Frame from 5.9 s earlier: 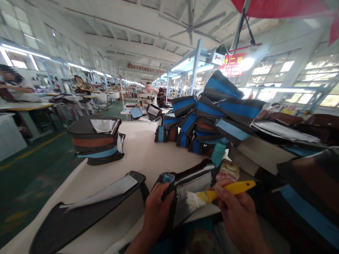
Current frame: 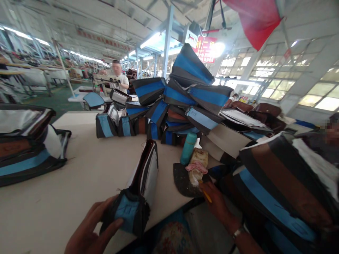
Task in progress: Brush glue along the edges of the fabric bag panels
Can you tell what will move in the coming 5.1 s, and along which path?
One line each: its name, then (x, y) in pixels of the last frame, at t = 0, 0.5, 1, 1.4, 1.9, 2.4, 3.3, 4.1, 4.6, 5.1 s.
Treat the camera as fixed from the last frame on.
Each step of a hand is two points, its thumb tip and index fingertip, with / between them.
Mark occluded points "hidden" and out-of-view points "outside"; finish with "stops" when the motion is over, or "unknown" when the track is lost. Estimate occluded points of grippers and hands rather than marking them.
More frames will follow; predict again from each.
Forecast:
yellow-handled glue brush: (202, 190) (216, 189) (219, 209) (207, 220) (196, 235) (226, 206) (221, 212) (194, 213) (214, 224) (188, 237)
black bag with light blue stripe and patterned lining: (138, 190) (150, 187) (154, 185) (153, 187) (151, 188) (154, 185) (152, 186) (151, 187) (131, 199) (131, 193)
left hand: (121, 219)/(116, 199) (151, 212)/(153, 201) (173, 212)/(173, 195) (172, 214)/(173, 197) (173, 216)/(177, 203) (170, 215)/(171, 198) (166, 213)/(170, 207) (169, 215)/(171, 210) (76, 239)/(64, 243) (104, 231)/(103, 213)
right hand: (203, 193)/(199, 187) (212, 185)/(211, 186) (207, 206)/(202, 207) (200, 215)/(193, 215) (191, 229)/(184, 228) (212, 201)/(209, 201) (205, 207)/(201, 211) (189, 212)/(184, 215) (203, 220)/(200, 214) (174, 236)/(172, 233)

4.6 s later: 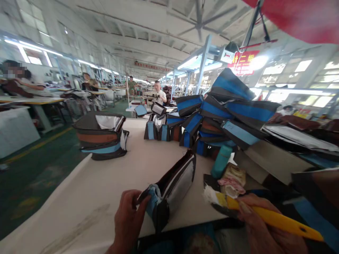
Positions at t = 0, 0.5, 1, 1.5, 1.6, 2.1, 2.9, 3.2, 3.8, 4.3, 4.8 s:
yellow-handled glue brush: (257, 214) (233, 216) (209, 194) (197, 180) (202, 185) (261, 204) (243, 207) (206, 189) (221, 181) (215, 183) (213, 192)
black bag with light blue stripe and patterned lining: (171, 189) (170, 185) (178, 204) (175, 206) (175, 207) (162, 190) (158, 182) (164, 185) (167, 187) (169, 187) (166, 191)
left hand: (146, 197)/(140, 198) (161, 199)/(161, 187) (167, 199)/(169, 188) (164, 201)/(164, 190) (163, 201)/(164, 191) (135, 162)/(138, 157) (177, 199)/(176, 187) (179, 205)/(182, 196) (178, 207)/(177, 193) (174, 206)/(176, 193) (181, 216)/(187, 210)
right hand: (245, 208)/(242, 204) (220, 212)/(218, 210) (198, 188)/(194, 194) (190, 179)/(186, 184) (189, 179)/(186, 183) (249, 196)/(245, 194) (237, 203)/(237, 205) (205, 182)/(203, 187) (212, 175)/(213, 180) (216, 175)/(214, 180) (207, 188)/(207, 195)

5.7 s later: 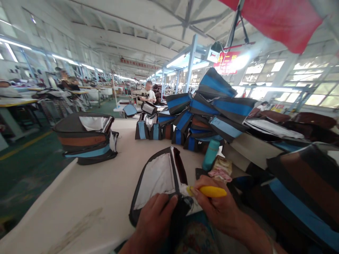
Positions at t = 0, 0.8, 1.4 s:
yellow-handled glue brush: (204, 191) (204, 192) (180, 188)
black bag with light blue stripe and patterned lining: (160, 185) (157, 196) (166, 195)
left hand: (172, 209)/(178, 201) (134, 226)/(127, 205) (154, 210)/(161, 196)
right hand: (199, 189)/(199, 195) (205, 186)/(202, 188) (176, 178)/(177, 185)

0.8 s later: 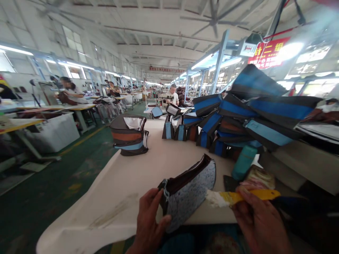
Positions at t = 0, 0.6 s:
yellow-handled glue brush: (243, 197) (214, 187)
black bag with light blue stripe and patterned lining: (188, 190) (198, 191)
left hand: (168, 211)/(163, 192) (188, 202)/(194, 191)
right hand: (243, 191)/(240, 193) (211, 177)/(211, 184)

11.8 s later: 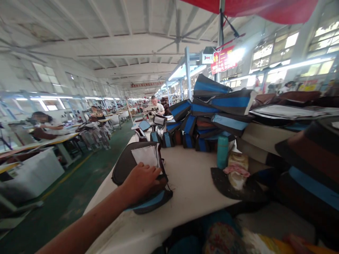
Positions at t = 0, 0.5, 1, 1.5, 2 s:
yellow-handled glue brush: hidden hidden (334, 253) (259, 177) (239, 173)
black bag with brown stripe: (140, 168) (144, 161) (171, 168) (197, 175) (192, 181)
black bag with light blue stripe: (150, 201) (146, 185) stops
left hand: (160, 181)/(158, 176) (146, 148)/(141, 153) unknown

